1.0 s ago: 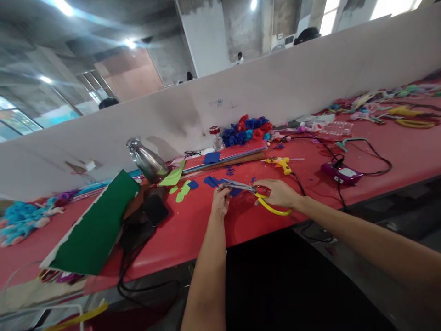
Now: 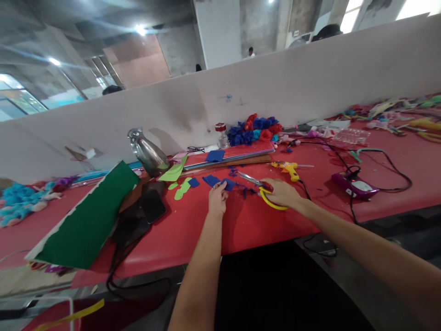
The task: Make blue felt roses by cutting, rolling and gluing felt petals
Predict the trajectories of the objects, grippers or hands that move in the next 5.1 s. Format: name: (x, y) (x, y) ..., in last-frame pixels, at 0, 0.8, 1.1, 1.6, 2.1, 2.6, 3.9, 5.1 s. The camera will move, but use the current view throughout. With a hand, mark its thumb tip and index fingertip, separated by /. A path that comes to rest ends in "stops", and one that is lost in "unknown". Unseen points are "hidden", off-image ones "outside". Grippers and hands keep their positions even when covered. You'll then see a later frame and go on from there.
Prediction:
yellow hot glue gun: (289, 169) (289, 169) (289, 169) (287, 167) (280, 161) (240, 185) (239, 185) hidden
rolled blue felt rosebud on a stem: (220, 185) (215, 172) (217, 170) (213, 170) (210, 180) stops
blue felt petal: (229, 185) (229, 178) (231, 176) (227, 180) (222, 191) stops
left hand: (227, 180)/(221, 186) (232, 173)/(229, 177) (232, 173)/(229, 178) (228, 176)/(224, 177) (221, 191)/(217, 190) stops
right hand: (259, 192)/(259, 184) (237, 180)/(236, 177) (237, 178)/(235, 181) (286, 173)/(292, 175) (276, 171)/(279, 168) (237, 191)/(241, 195) (238, 190)/(243, 194) unknown

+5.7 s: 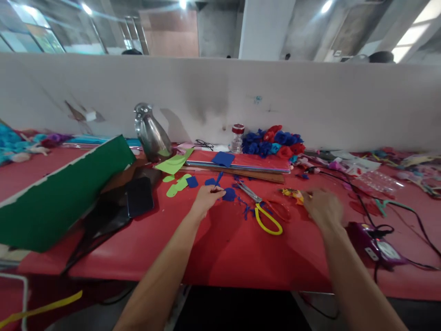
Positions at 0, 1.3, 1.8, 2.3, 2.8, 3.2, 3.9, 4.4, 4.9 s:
rolled blue felt rosebud on a stem: (219, 179) (236, 178) (241, 180) (240, 183) (240, 183) (240, 184) (241, 184) (241, 184) (240, 188)
blue felt petal: (229, 195) (247, 181) (249, 182) (248, 184) (248, 184) (247, 186) stops
left hand: (225, 193)/(225, 194) (237, 185)/(236, 191) (242, 188)/(238, 195) (238, 190)/(237, 193) (238, 190)/(238, 192) (238, 191)/(238, 190) (235, 192)/(239, 190) (236, 186)/(237, 185) (239, 190)/(236, 193)
right hand: (296, 191)/(298, 197) (251, 178)/(250, 181) (251, 178)/(250, 181) (250, 180)/(247, 182) (249, 180)/(248, 182) (248, 180)/(247, 183) (244, 186)/(245, 182) (245, 184)/(246, 183) (243, 186)/(244, 186)

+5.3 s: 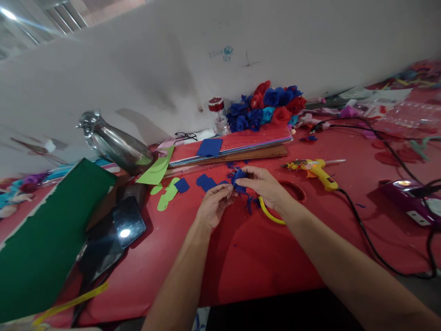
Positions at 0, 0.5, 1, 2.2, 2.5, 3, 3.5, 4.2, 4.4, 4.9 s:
rolled blue felt rosebud on a stem: (235, 183) (229, 177) (229, 177) (232, 179) (232, 179) (228, 176) (228, 177) (230, 176) stops
blue felt petal: (239, 181) (234, 175) (233, 176) (237, 179) (236, 179) (231, 175) stops

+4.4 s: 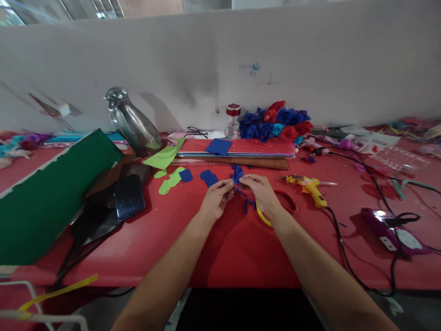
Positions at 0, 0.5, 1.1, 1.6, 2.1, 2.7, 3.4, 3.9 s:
blue felt petal: (238, 173) (238, 171) (238, 170) (236, 170) (232, 169) (231, 172) stops
right hand: (239, 180)/(239, 183) (240, 182)/(237, 181) (238, 182)/(231, 178) (241, 179)/(239, 175) (231, 185)/(229, 185) (230, 188)/(229, 190) (232, 187)/(229, 188) (234, 187)/(230, 191)

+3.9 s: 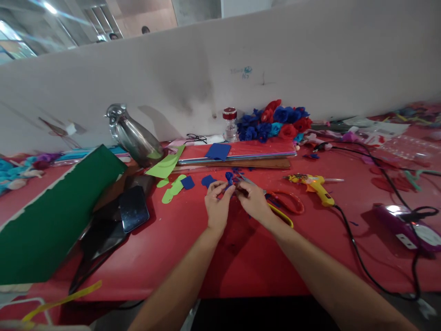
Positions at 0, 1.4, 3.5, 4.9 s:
rolled blue felt rosebud on a stem: (229, 178) (235, 182) (203, 175) (221, 180)
left hand: (231, 187)/(230, 183) (235, 189)/(235, 189) (206, 183)/(206, 185) (229, 187)/(229, 185)
right hand: (235, 192)/(232, 195) (246, 178)/(247, 184) (238, 195)/(234, 196) (234, 190)/(232, 190)

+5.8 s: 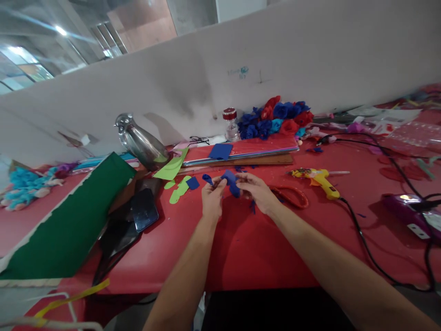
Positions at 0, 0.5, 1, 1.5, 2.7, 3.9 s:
yellow hot glue gun: (320, 178) (320, 178) (322, 181) hidden (250, 242) (251, 239)
rolled blue felt rosebud on a stem: (208, 179) (218, 176) (222, 204) (217, 214) (205, 209) (206, 208)
blue felt petal: (231, 182) (233, 187) (237, 221) (228, 232) (223, 231) (223, 228)
left hand: (227, 180)/(224, 181) (234, 183)/(232, 181) (238, 213)/(233, 212) (225, 225)/(223, 224) (220, 225)/(221, 223) (219, 225)/(220, 222)
right hand: (237, 185)/(235, 178) (235, 190)/(237, 191) (296, 183)/(292, 184) unknown

